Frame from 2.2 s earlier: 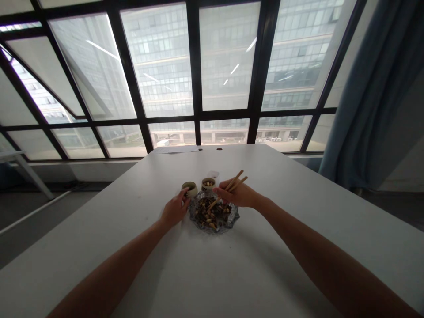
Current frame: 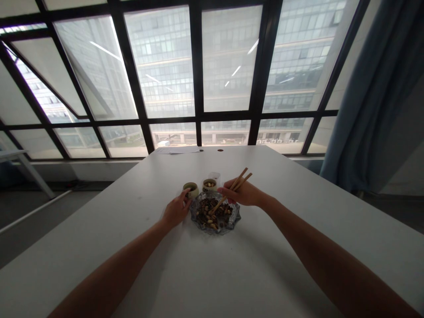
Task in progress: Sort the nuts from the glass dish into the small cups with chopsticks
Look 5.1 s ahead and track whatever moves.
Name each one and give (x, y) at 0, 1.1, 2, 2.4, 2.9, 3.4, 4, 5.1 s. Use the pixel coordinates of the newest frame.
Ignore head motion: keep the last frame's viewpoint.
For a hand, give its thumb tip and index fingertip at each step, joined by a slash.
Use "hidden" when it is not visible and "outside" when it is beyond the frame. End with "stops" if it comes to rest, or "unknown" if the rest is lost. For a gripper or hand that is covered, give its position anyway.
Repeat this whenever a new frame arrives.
wooden chopsticks: (231, 190) (232, 189) (244, 174) (251, 171) (252, 175) (251, 171) (246, 173) (233, 183)
right hand: (216, 190)/(227, 200) (215, 191)/(226, 200) (241, 159)/(241, 173) (239, 163)/(242, 176) (238, 168)/(246, 183) (239, 164)/(242, 178) (239, 165)/(237, 176) (220, 177)/(226, 190)

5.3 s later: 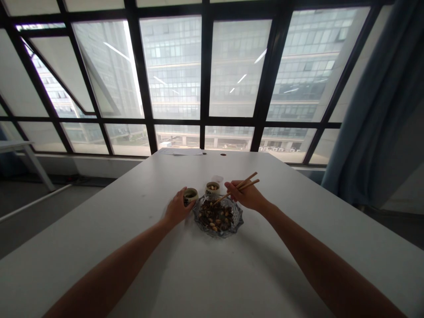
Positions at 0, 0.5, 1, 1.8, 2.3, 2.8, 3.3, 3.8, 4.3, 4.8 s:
wooden chopsticks: (237, 189) (238, 188) (247, 178) (257, 177) (237, 188) (239, 193) (240, 193) (233, 190) (234, 197) (235, 196)
right hand: (224, 184)/(230, 196) (226, 183)/(230, 194) (245, 165)/(240, 179) (246, 170)/(250, 183) (225, 183)/(230, 193) (226, 186)/(232, 200) (225, 187)/(233, 199) (219, 188)/(224, 198) (221, 189)/(227, 202) (220, 192)/(230, 204)

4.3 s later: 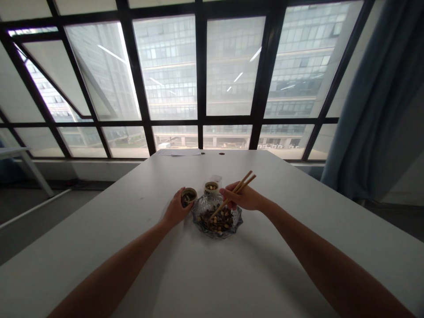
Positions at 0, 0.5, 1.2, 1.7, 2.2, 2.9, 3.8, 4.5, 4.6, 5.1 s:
wooden chopsticks: (232, 196) (234, 195) (239, 193) (234, 198) (234, 196) (236, 193) (234, 195) (235, 194) (239, 186) (260, 173)
right hand: (218, 188)/(226, 201) (218, 192)/(229, 203) (223, 186)/(233, 201) (218, 198)/(228, 206) (220, 192)/(228, 204) (223, 187)/(230, 200) (221, 189)/(227, 201) (223, 188)/(230, 200) (233, 174)/(235, 189) (259, 156)/(256, 170)

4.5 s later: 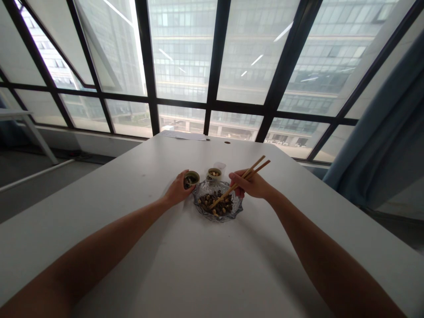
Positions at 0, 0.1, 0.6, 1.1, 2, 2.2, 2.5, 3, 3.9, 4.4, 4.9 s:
wooden chopsticks: (239, 182) (245, 175) (267, 164) (252, 172) (261, 201) (255, 209) (253, 205) (268, 210) (262, 212) (261, 212) (255, 210)
right hand: (229, 174)/(232, 187) (241, 161)/(239, 177) (270, 147)/(263, 161) (246, 164)/(243, 171) (247, 195)/(251, 208) (242, 201)/(248, 215) (243, 195)/(247, 210) (259, 197)/(252, 210) (255, 201)/(251, 213) (255, 201)/(251, 213) (251, 201)/(248, 212)

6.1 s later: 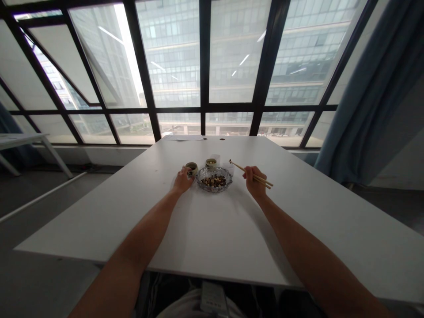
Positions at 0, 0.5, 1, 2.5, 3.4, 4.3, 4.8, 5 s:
wooden chopsticks: (252, 174) (252, 173) (243, 178) (242, 178) (251, 173) (240, 181) stops
left hand: (192, 178)/(192, 170) (193, 179)/(192, 168) (195, 171)/(191, 169) (199, 176)/(199, 174) (199, 176)/(200, 174) unknown
right hand: (248, 167)/(245, 174) (248, 166)/(244, 171) (240, 169)/(236, 180) (235, 171)/(234, 181) (248, 164)/(245, 171) (233, 174)/(230, 182) stops

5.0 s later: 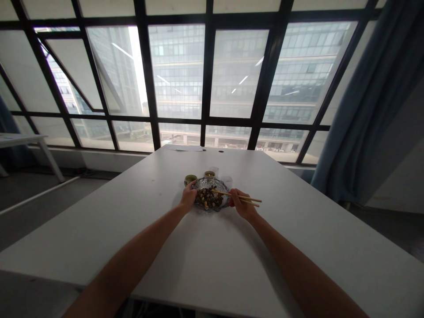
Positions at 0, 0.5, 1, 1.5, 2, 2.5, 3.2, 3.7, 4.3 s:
wooden chopsticks: (238, 197) (235, 199) (233, 202) (232, 203) (241, 195) (235, 199) (241, 194) (254, 190) (248, 191)
right hand: (231, 190)/(229, 200) (226, 192)/(224, 202) (226, 193)/(223, 204) (221, 195)/(222, 208) (234, 185)/(228, 195) (226, 193)/(226, 203) (231, 187)/(229, 197) (251, 180)/(244, 186) (244, 181)/(235, 189)

